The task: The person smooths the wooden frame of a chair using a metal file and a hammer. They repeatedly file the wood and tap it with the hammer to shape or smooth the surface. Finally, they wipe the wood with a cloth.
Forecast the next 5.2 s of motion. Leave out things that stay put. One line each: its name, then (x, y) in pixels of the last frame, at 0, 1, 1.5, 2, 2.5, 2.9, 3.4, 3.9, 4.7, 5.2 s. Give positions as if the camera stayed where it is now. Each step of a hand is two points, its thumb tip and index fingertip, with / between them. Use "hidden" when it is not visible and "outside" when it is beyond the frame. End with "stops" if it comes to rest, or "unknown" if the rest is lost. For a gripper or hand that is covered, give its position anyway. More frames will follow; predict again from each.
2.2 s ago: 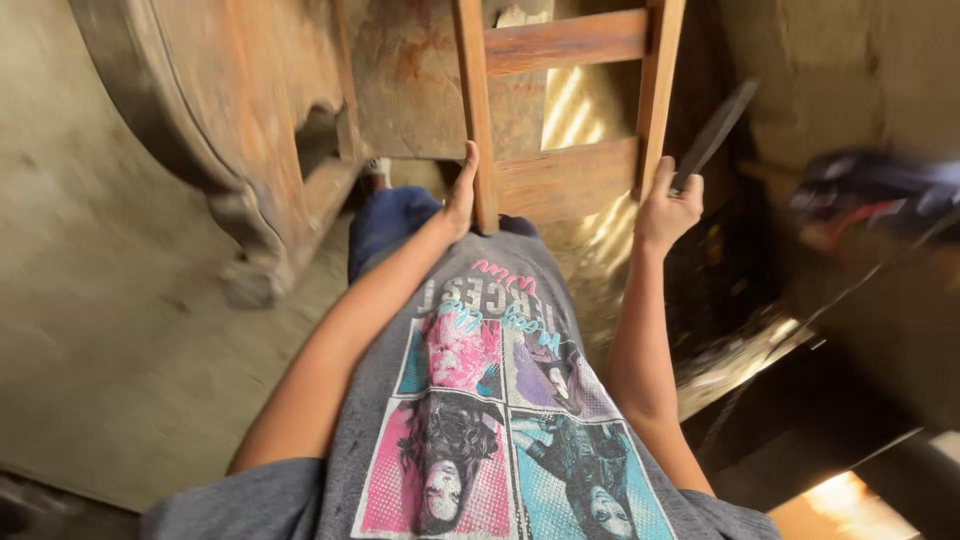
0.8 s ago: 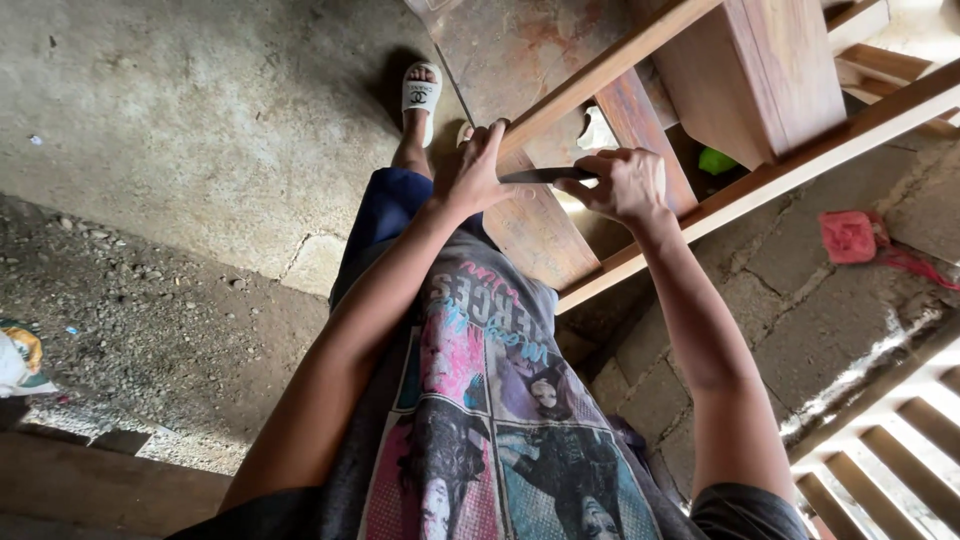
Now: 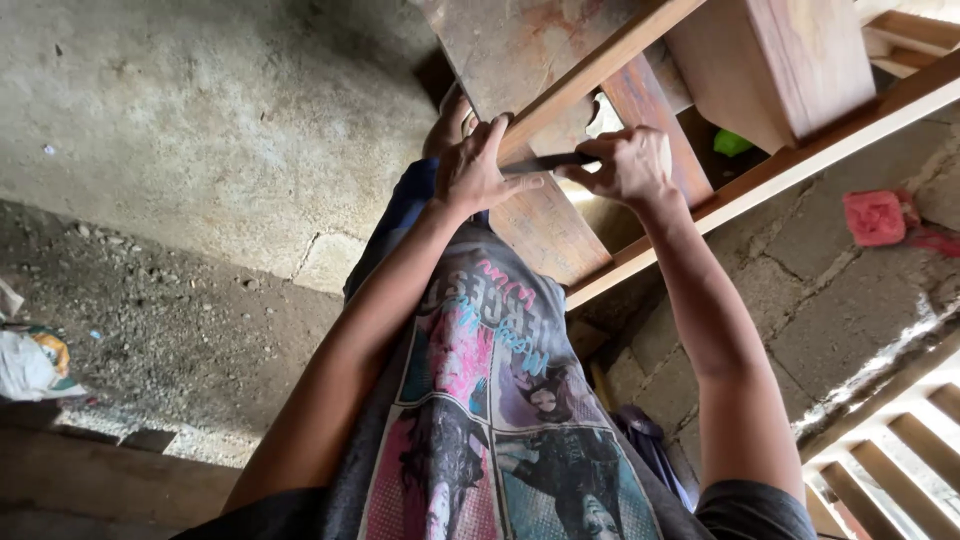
small wooden slat-back chair: (648, 108) (645, 93) (672, 123) (680, 135) (677, 128) (667, 134) (675, 132) (674, 134) (680, 161) (675, 138)
knife-like metal file: (543, 164) (546, 156) (541, 152) (550, 130) (554, 152) (545, 138) (553, 152) (554, 146) (550, 160) (677, 207)
left hand: (543, 180)/(508, 113) (540, 178)/(507, 107) (512, 142)/(487, 114) (519, 150)/(479, 81) (527, 171)/(469, 87) (511, 159)/(484, 86) (527, 168)/(469, 89) (529, 158)/(476, 85) (535, 172)/(492, 89) (542, 126)/(526, 114)
right hand: (563, 167)/(577, 157) (559, 155)/(582, 138) (579, 99)/(597, 115) (570, 85)/(593, 105) (588, 106)/(607, 133) (573, 94)/(590, 123) (594, 110)/(603, 141) (589, 107)/(601, 142) (575, 125)/(595, 146) (668, 236)/(643, 233)

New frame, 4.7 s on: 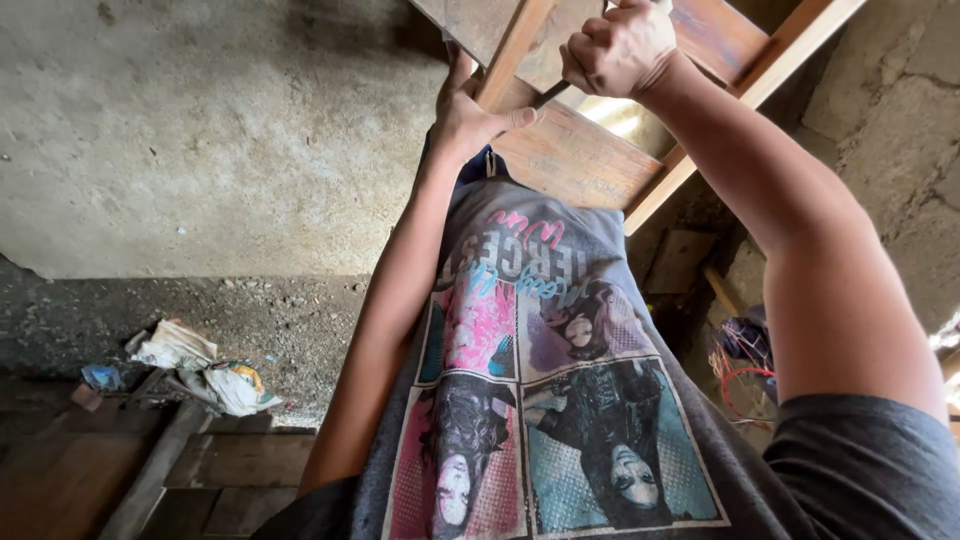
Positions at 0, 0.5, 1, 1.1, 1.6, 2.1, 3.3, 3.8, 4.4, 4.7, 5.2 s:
small wooden slat-back chair: (705, 30) (683, 8) (670, 5) (665, 6) outside outside outside outside (663, 0) (675, 7) outside
knife-like metal file: (550, 94) (713, 89) (651, 177) (646, 187) (560, 143) (583, 154) (524, 111) (530, 120) (626, 189) (558, 142) (609, 170)
left hand: (536, 115)/(468, 44) (520, 67)/(507, 57) (547, 60)/(506, 72) (550, 67)/(509, 72) (531, 40)/(507, 70) (537, 21)/(509, 57) (529, 25)/(496, 68) (532, 26)/(495, 65) (540, 36)/(503, 58) (544, 42)/(508, 49) (530, 25)/(506, 44)
right hand: (564, 44)/(596, 57) (710, 128)/(683, 133) (624, 201)/(623, 208) (622, 203)/(617, 217) (532, 165)/(535, 176) (551, 181)/(558, 182) (502, 150)/(501, 156) (507, 171)/(508, 167) (594, 208)/(588, 220) (533, 185)/(535, 184) (579, 216)/(580, 210)

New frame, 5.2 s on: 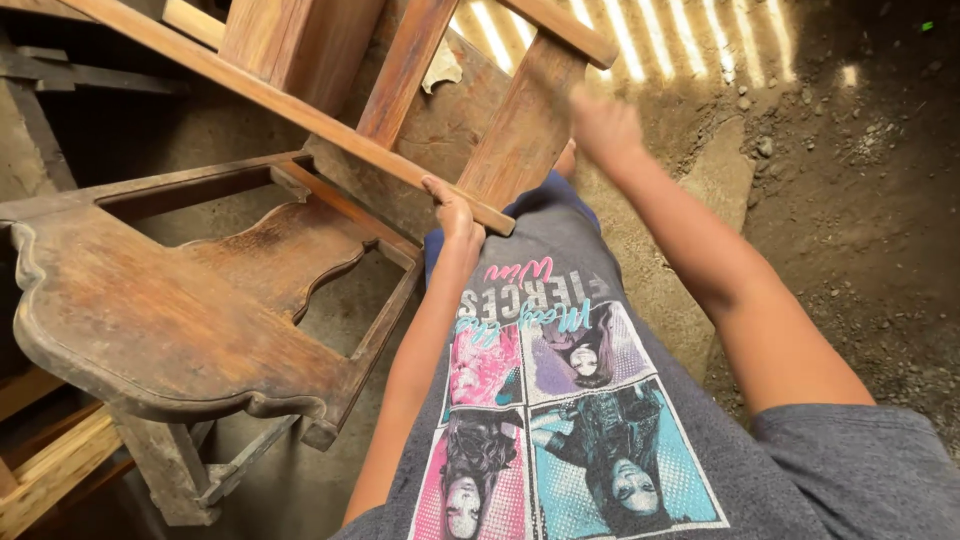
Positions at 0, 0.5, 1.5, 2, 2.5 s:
small wooden slat-back chair: (408, 63) (410, 66) (409, 62) (422, 58) (436, 57)
knife-like metal file: (546, 83) (562, 48) (549, 95) (637, 7) outside
left hand: (424, 178)/(450, 185) (424, 174)/(444, 184) (424, 179)/(447, 181) (440, 156)/(438, 164) (469, 157)/(466, 165)
right hand: (594, 109)/(587, 108) (587, 90)/(593, 86) (574, 126)/(578, 124) (603, 20)/(620, 32) outside

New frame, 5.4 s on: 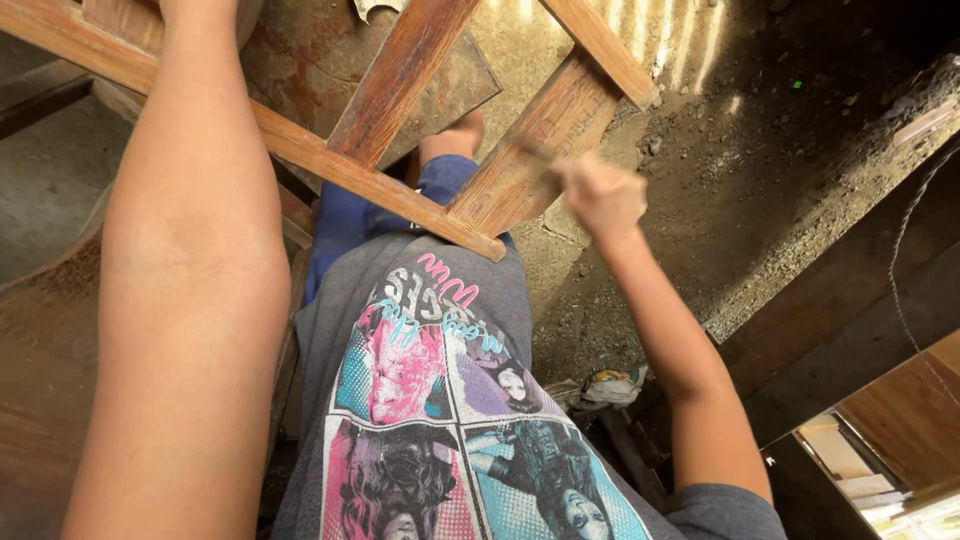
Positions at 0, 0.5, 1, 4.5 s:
knife-like metal file: (537, 152) (536, 157) (581, 114) (553, 148)
right hand: (567, 150)/(591, 172) (560, 162)/(584, 180) (586, 156)/(613, 159) (609, 137)/(605, 180)

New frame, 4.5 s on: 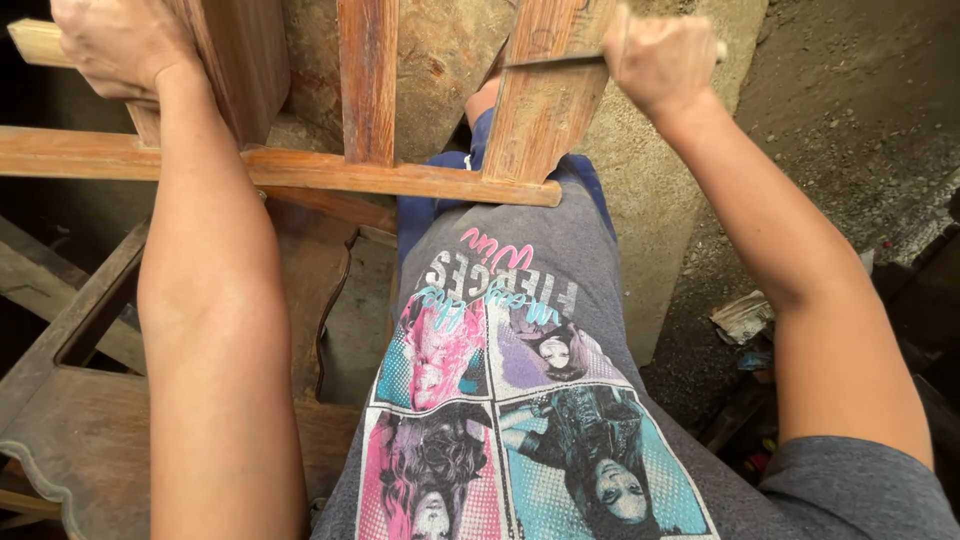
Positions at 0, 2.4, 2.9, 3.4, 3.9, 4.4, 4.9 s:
small wooden slat-back chair: (367, 60) hidden (366, 64) (363, 62) (371, 53) (367, 42) (357, 33)
knife-like metal file: (558, 62) (527, 186) (543, 46) (540, 57) (545, 80) (559, 51) (547, 102)
right hand: (621, 13)/(637, 67) (540, 199)/(584, 199) (575, 70)/(615, 103) (578, 68)/(615, 100) (584, 87)/(613, 123) (592, 60)/(633, 96) (580, 103)/(630, 128)

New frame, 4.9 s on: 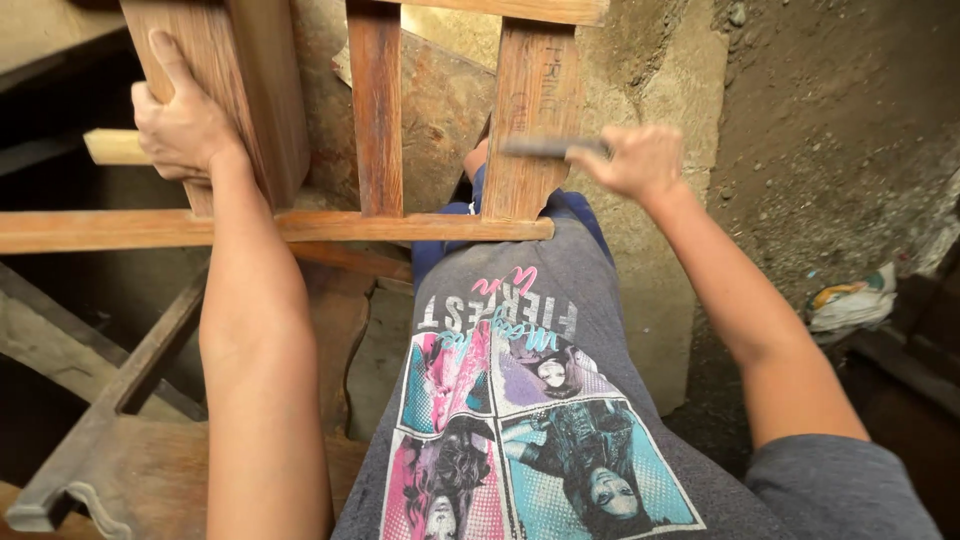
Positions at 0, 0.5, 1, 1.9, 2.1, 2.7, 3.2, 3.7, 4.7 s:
knife-like metal file: (543, 147) (547, 147) (565, 102) (573, 53) (532, 166) (525, 192) (523, 185) (514, 178) (531, 146)
right hand: (572, 144)/(619, 161) (573, 145)/(616, 164) (585, 108)/(624, 134) (588, 72)/(629, 103) (558, 160)/(605, 173) (548, 194)/(594, 193) (545, 186)/(591, 186) (539, 178)/(587, 184) (558, 154)/(604, 168)

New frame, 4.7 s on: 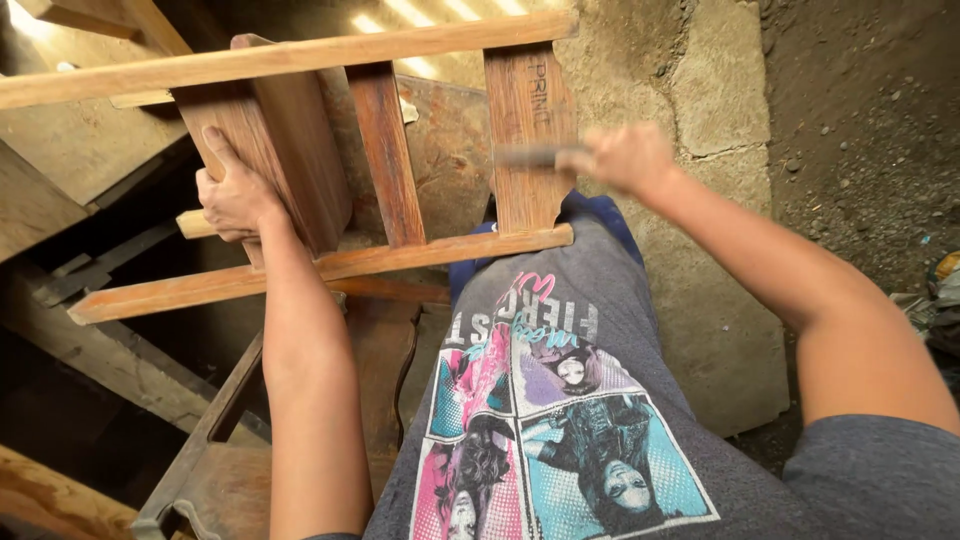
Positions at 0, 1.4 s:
knife-like metal file: (534, 154) (565, 75)
right hand: (560, 157)/(611, 162) (583, 102)/(630, 101)

